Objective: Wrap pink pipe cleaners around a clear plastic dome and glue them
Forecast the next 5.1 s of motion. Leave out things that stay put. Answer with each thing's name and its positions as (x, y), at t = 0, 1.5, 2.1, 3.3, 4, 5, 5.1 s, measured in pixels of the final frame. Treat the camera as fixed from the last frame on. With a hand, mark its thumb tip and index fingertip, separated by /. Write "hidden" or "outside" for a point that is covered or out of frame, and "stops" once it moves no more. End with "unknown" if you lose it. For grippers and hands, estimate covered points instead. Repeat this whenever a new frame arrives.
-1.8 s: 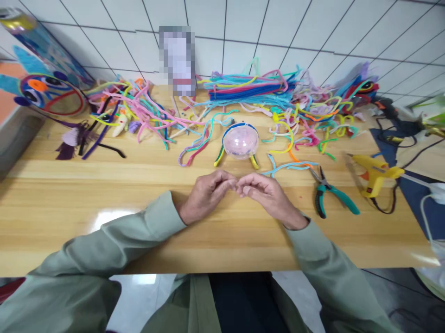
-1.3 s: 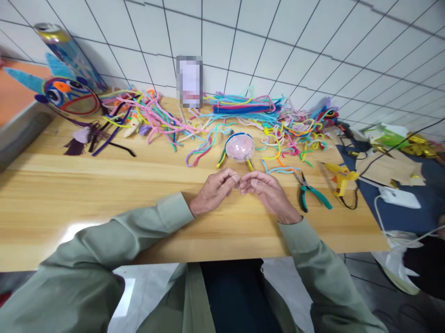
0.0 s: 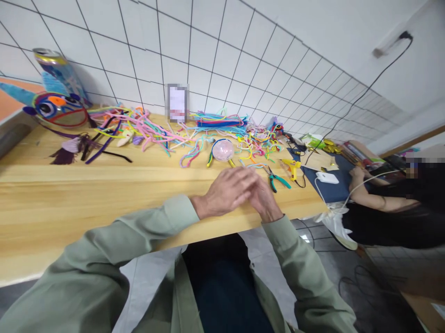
long light blue pipe cleaner: (256, 166) hidden (246, 167) (248, 166) (247, 167) (252, 161) (252, 161)
left hand: (245, 188)/(250, 179) (221, 182)/(212, 192) (214, 178)/(208, 187) (206, 172)/(203, 179) (207, 172)/(203, 181) (222, 163)/(217, 144) (222, 163)/(217, 143)

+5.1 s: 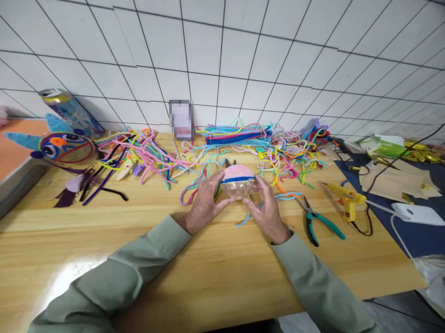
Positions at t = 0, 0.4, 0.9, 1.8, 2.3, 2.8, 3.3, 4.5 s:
clear plastic dome with pink and blue wrapping: (237, 182) (239, 186) (237, 190) (234, 195) (234, 195) (231, 194) (226, 201) (227, 206)
left hand: (232, 198)/(224, 173) (233, 202)/(228, 175) (236, 210)/(231, 176) (237, 214)/(233, 180) (237, 214)/(234, 182) (235, 212)/(230, 181) (233, 218)/(225, 189) (233, 225)/(228, 197)
right hand: (245, 197)/(253, 175) (247, 202)/(256, 178) (244, 205)/(252, 181) (242, 208)/(246, 184) (241, 209)/(246, 185) (264, 193)/(266, 192) (251, 249)/(246, 249) (256, 210)/(255, 212)

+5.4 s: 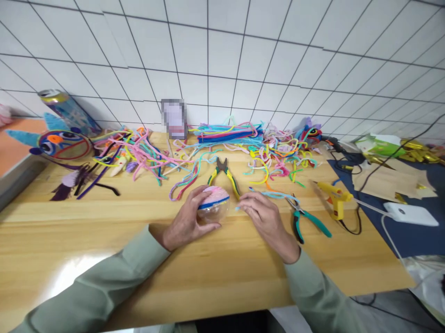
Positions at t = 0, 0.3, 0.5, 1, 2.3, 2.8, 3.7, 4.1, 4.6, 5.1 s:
long light blue pipe cleaner: (263, 194) (249, 191) (251, 200) (240, 206) (289, 212) (358, 264) (312, 225) (309, 261) (306, 282) (305, 284)
left hand: (219, 224)/(212, 192) (222, 230)/(212, 202) (228, 236)/(223, 226) (216, 218)/(220, 217) (217, 261)/(215, 262) (239, 320)/(223, 332) (277, 315)/(252, 325) (259, 330)/outside outside outside
right hand: (244, 204)/(237, 209) (237, 213)/(231, 215) (233, 220)/(225, 223) (241, 208)/(237, 209) (228, 242)/(234, 245) (250, 295)/(253, 291) (301, 265)/(291, 270) (325, 246)/(314, 247) (352, 245)/(336, 240) (358, 257)/(338, 246)

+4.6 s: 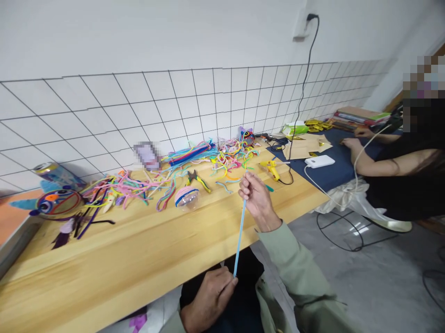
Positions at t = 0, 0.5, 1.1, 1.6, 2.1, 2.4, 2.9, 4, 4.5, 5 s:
long light blue pipe cleaner: (244, 208) (245, 210) (257, 217) (226, 219) (223, 189) (222, 189) (217, 188) (229, 188) (222, 190) (213, 191)
left hand: (234, 278)/(227, 295) (233, 280)/(228, 294) (231, 225)/(231, 237) (222, 217)/(219, 231) (207, 212)/(207, 223) (199, 212)/(203, 226) (197, 213)/(201, 227) (201, 215)/(201, 232) stops
right hand: (244, 174)/(249, 179) (245, 176)/(247, 180) (233, 209)/(236, 210) (226, 217)/(226, 218) (210, 206)/(210, 207) (204, 205)/(208, 210) (201, 205)/(205, 209) (200, 209)/(207, 215) (203, 208)/(208, 214) (203, 205)/(213, 213)

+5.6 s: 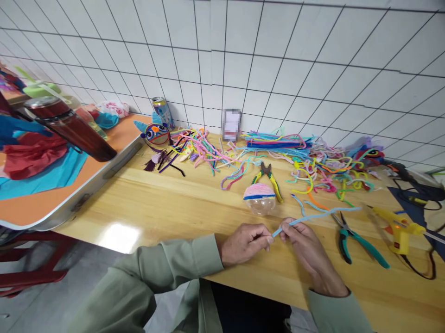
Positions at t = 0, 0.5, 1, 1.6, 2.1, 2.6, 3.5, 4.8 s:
long light blue pipe cleaner: (313, 216) (306, 192) (297, 200) (303, 206) (313, 208) (316, 210) (318, 212) (316, 207)
left hand: (275, 239)/(267, 250) (269, 231)/(263, 243) (270, 233)/(263, 245) (269, 243)/(258, 250) (270, 249)/(258, 255) (268, 250)/(257, 257) (277, 264)/(265, 271) (280, 275)/(274, 276)
right hand: (282, 222)/(281, 232) (282, 207)/(284, 218) (287, 204)/(287, 216) (302, 198)/(298, 209) (321, 193)/(315, 203) (329, 194)/(321, 196) (324, 193)/(319, 198) unknown

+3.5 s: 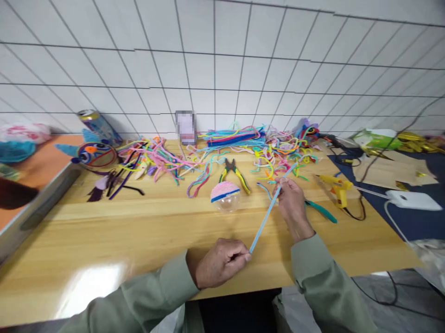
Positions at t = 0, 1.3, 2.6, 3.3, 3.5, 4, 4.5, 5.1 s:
long light blue pipe cleaner: (277, 194) (275, 190) (278, 168) (253, 165) stops
left hand: (250, 257)/(242, 267) (257, 265)/(252, 268) (257, 244)/(251, 241) (235, 241)/(219, 250) (180, 168)/(185, 174) (165, 162)/(165, 161) (174, 159)/(173, 156) (169, 158)/(170, 162)

